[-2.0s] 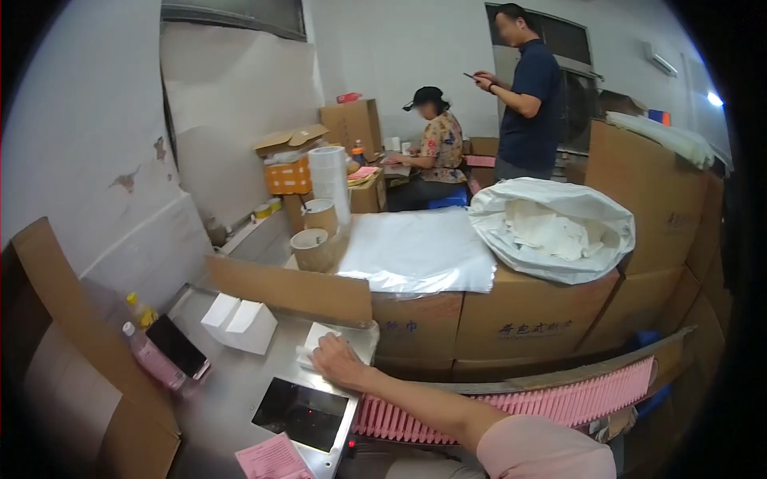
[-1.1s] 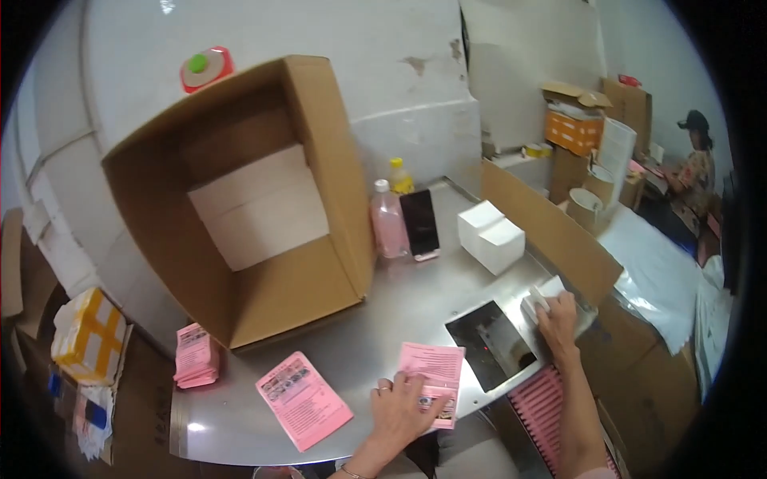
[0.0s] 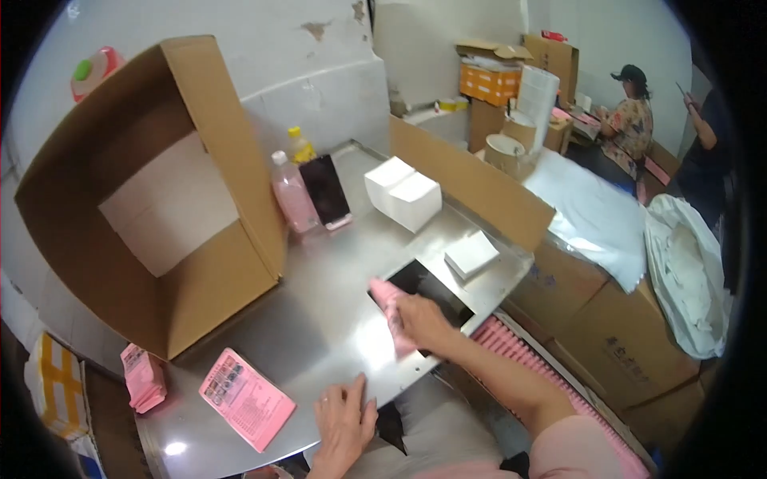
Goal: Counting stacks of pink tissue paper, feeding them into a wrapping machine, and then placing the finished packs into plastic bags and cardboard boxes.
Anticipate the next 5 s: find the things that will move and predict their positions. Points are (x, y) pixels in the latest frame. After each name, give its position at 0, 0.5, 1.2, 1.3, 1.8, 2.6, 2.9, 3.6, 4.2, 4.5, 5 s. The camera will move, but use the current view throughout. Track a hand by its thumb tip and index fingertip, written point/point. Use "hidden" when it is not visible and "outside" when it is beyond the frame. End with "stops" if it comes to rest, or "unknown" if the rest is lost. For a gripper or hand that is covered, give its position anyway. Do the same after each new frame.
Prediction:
pink printed tissue sleeve: (392, 314) (442, 307) hidden hidden hidden hidden hidden hidden hidden hidden hidden
pink printed tissue sleeve: (246, 399) (247, 394) (383, 366) (383, 372) (354, 372) (370, 353) (363, 349) (436, 312) (436, 312) hidden hidden
shorter stack of white tissues: (416, 201) (416, 201) (416, 201) (416, 201) (416, 201) (416, 201) (416, 201) (416, 201) (416, 201) (416, 201) (430, 223)
tall stack of white tissues: (387, 183) (387, 183) (387, 183) (387, 183) (387, 183) (387, 183) (387, 183) (387, 183) (387, 183) (387, 183) (400, 207)
folded white tissues: (471, 251) (469, 252) (416, 295) (390, 328) hidden hidden hidden hidden hidden hidden hidden
folded white tissues: hidden hidden (473, 262) (473, 262) (473, 262) (474, 252) (379, 389) hidden hidden hidden hidden
folded white tissues: hidden hidden hidden hidden hidden hidden (471, 262) (475, 265) (446, 163) (407, 188) hidden
left hand: (371, 399)/(362, 371) (242, 417)/(235, 407) (390, 383)/(381, 365) (389, 386)/(377, 363) (375, 379)/(359, 354) (375, 376)/(356, 358) (373, 394)/(357, 359) (304, 403)/(280, 382) (249, 410)/(239, 404) (247, 407)/(241, 408) (252, 409)/(247, 410)
right hand: (398, 320)/(395, 316) (461, 265)/(469, 262) (431, 320)/(421, 306) (411, 343)/(399, 331) (414, 319)/(413, 303) (475, 269)/(472, 257) (392, 417)/(372, 408) (462, 286)/(469, 268) (445, 187)/(439, 173) (417, 205)/(412, 199) (393, 189)/(406, 196)

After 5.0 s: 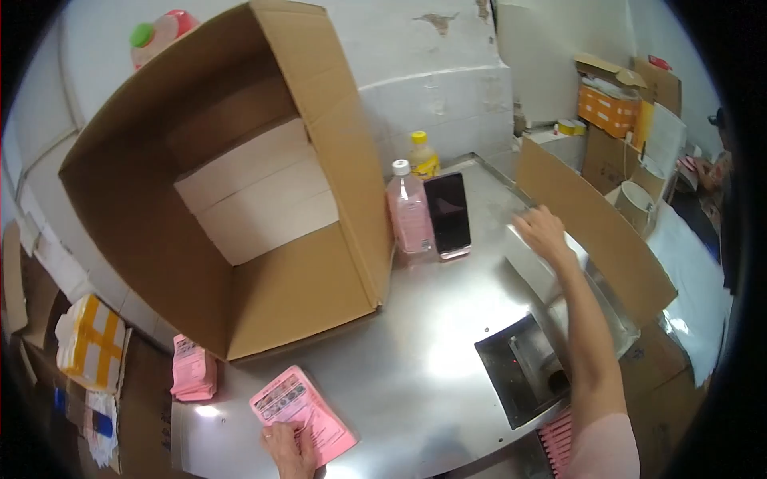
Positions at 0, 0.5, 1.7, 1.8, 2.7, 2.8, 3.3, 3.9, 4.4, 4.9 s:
pink printed tissue sleeve: (300, 416) (270, 405) (456, 377) (448, 393) (446, 398) (452, 399) (458, 370) (534, 365) (534, 365) hidden
pink printed tissue sleeve: hidden hidden (304, 420) (304, 420) (304, 420) (304, 420) (304, 420) (302, 408) (468, 405) (433, 408)
shorter stack of white tissues: (550, 271) (581, 317) (592, 333) stops
tall stack of white tissues: (523, 245) (558, 278) (566, 283) stops
folded white tissues: hidden hidden hidden hidden hidden hidden (595, 308) (589, 298) (549, 325) (438, 394)
left hand: (306, 427)/(300, 428) (271, 419)/(271, 421) (477, 421)/(457, 382) (465, 422)/(448, 386) (461, 422)/(443, 406) (458, 420)/(445, 405) (464, 433)/(470, 392) (291, 427)/(285, 409) (468, 439)/(478, 410) (448, 437)/(433, 405)
right hand: (515, 222)/(525, 231) (583, 265)/(583, 255) (452, 409)/(446, 399) (475, 424)/(465, 424) (581, 310)/(581, 302) (590, 313)/(590, 296) (459, 396)/(456, 378) (576, 320)/(584, 312) (556, 346)/(557, 321) (488, 410)/(487, 394)

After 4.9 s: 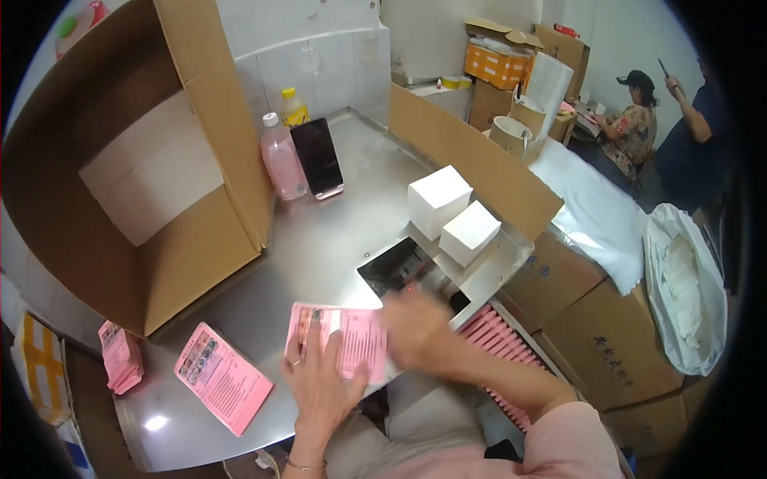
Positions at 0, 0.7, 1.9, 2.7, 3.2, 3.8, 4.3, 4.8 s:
pink printed tissue sleeve: (339, 341) (370, 340) (443, 293) hidden hidden hidden hidden hidden
pink printed tissue sleeve: (223, 377) (223, 377) (294, 337) (351, 328) (373, 338) (401, 282) (438, 285) hidden
pink printed tissue sleeve: hidden hidden (226, 375) (226, 375) (226, 375) (226, 375) (213, 358) (349, 316)
folded white tissues: (472, 224) (422, 260) hidden hidden hidden hidden hidden hidden
folded white tissues: hidden (473, 230) (474, 223) (346, 336) hidden hidden hidden hidden
folded white tissues: hidden hidden hidden (474, 228) (456, 241) hidden hidden hidden
folded white tissues: hidden hidden hidden hidden hidden (477, 235) (472, 230) (418, 283)
left hand: (363, 368)/(337, 337) (376, 373)/(366, 342) (307, 363)/(298, 342) (366, 354)/(343, 327) (367, 363)/(361, 339) (346, 391)/(349, 371) (219, 379)/(215, 369) (378, 373)/(348, 328)
right hand: (390, 331)/(382, 314) (434, 283)/(423, 265) (480, 243)/(474, 225) (469, 249)/(475, 235) (460, 265)/(457, 239) (423, 310)/(419, 305) (467, 245)/(468, 238) (359, 347)/(350, 319)

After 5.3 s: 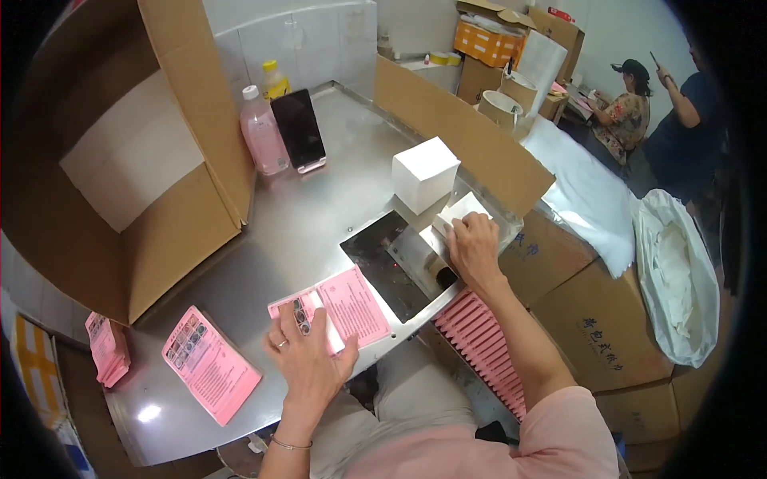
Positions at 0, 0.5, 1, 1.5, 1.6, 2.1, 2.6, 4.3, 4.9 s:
pink printed tissue sleeve: (332, 313) (371, 319) (334, 267) (419, 259) (419, 259) hidden hidden hidden hidden
pink printed tissue sleeve: (211, 364) (211, 364) (211, 364) (207, 362) (212, 362) (306, 321) (321, 298) (332, 308) (343, 312)
folded white tissues: hidden hidden (465, 218) (464, 222) (457, 219) (460, 210) (345, 310) hidden hidden
left hand: (347, 336)/(320, 310) (372, 351)/(356, 324) (350, 331)/(324, 290) (239, 379)/(229, 369) (227, 366)/(218, 360) (318, 331)/(310, 332) (355, 348)/(331, 307) (350, 333)/(327, 319) (350, 336)/(335, 316)
right hand: (451, 227)/(455, 221) (461, 235)/(460, 211) (332, 288)/(325, 274) (452, 232)/(457, 227) (450, 233)/(453, 225) (459, 228)/(455, 213) (354, 329)/(339, 316) (408, 171)/(409, 165) (428, 180)/(418, 157)

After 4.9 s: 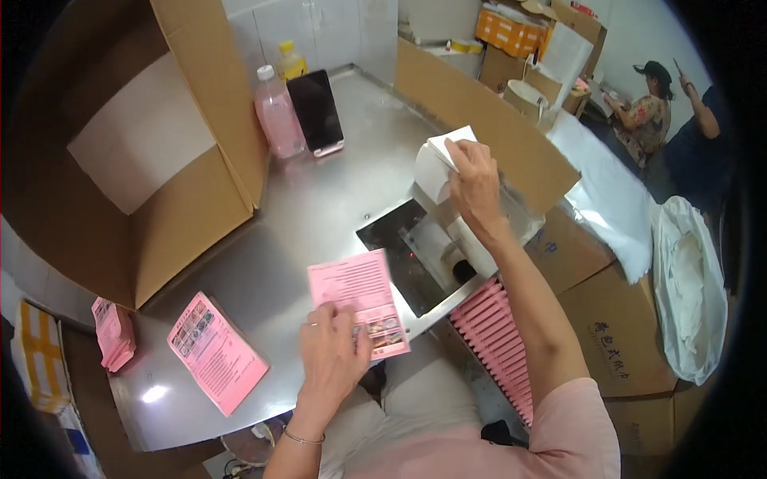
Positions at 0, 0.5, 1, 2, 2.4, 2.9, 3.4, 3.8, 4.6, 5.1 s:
pink printed tissue sleeve: (357, 305) (362, 261) (435, 253) hidden hidden hidden hidden hidden hidden hidden
pink printed tissue sleeve: (217, 352) (217, 352) (217, 354) (376, 317) (357, 288) (363, 295) (364, 284) (397, 257) (452, 281) hidden
pink printed tissue sleeve: hidden hidden hidden (221, 354) (221, 354) (221, 354) (221, 354) (221, 354) (338, 314) (358, 286)
tall stack of white tissues: (442, 165) (442, 165) (434, 168) (467, 206) stops
folded white tissues: hidden hidden hidden hidden hidden hidden (471, 191) (471, 191) (465, 185) (416, 238)
left hand: (362, 331)/(349, 310) (363, 341)/(346, 291) (208, 367)/(184, 345) (366, 339)/(359, 325) (370, 327)/(341, 286) (377, 329)/(350, 303) (388, 343)/(369, 287) (328, 365)/(327, 337) (357, 339)/(346, 323) (377, 340)/(349, 293)
right hand: (450, 173)/(440, 149) (372, 278)/(366, 262) (434, 171)/(444, 148) (448, 240)/(441, 215) (360, 324)/(350, 308) (461, 206)/(463, 193) (373, 320)/(363, 301) (417, 276)/(411, 268) (470, 204)/(469, 192) (367, 314)/(356, 293)

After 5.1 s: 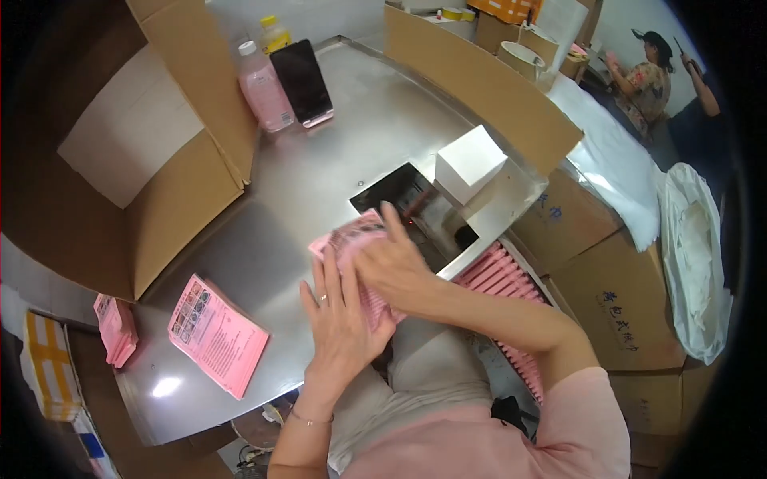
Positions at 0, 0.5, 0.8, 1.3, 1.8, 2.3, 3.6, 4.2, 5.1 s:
pink printed tissue sleeve: (355, 257) (358, 270) (373, 280) (377, 230) (440, 221) hidden hidden hidden hidden
pink printed tissue sleeve: (218, 335) (218, 335) (218, 335) (218, 335) (210, 329) (356, 268) (361, 273) (351, 234) (450, 237)
pink printed tissue sleeve: hidden hidden hidden hidden hidden (217, 341) (217, 341) (217, 341) (334, 290)
folded white tissues: (414, 204) (347, 279) hidden hidden hidden hidden hidden hidden hidden
folded white tissues: (472, 154) (463, 151) (456, 159) hidden hidden hidden hidden hidden hidden
folded white tissues: hidden hidden hidden (472, 158) (470, 152) (363, 323) hidden hidden hidden
left hand: (379, 314)/(346, 265) (371, 296)/(345, 265) (372, 311)/(358, 279) (336, 325)/(329, 282) (223, 352)/(213, 339) (350, 315)/(339, 283) (367, 298)/(349, 282) (352, 319)/(336, 268) (331, 316)/(322, 295)
right hand: (367, 286)/(354, 265) (458, 173)/(462, 165) (457, 192)/(449, 165) (384, 236)/(381, 223) (459, 171)/(464, 160) (378, 324)/(360, 308) (472, 176)/(467, 164) (368, 252)/(367, 240) (460, 178)/(463, 171)

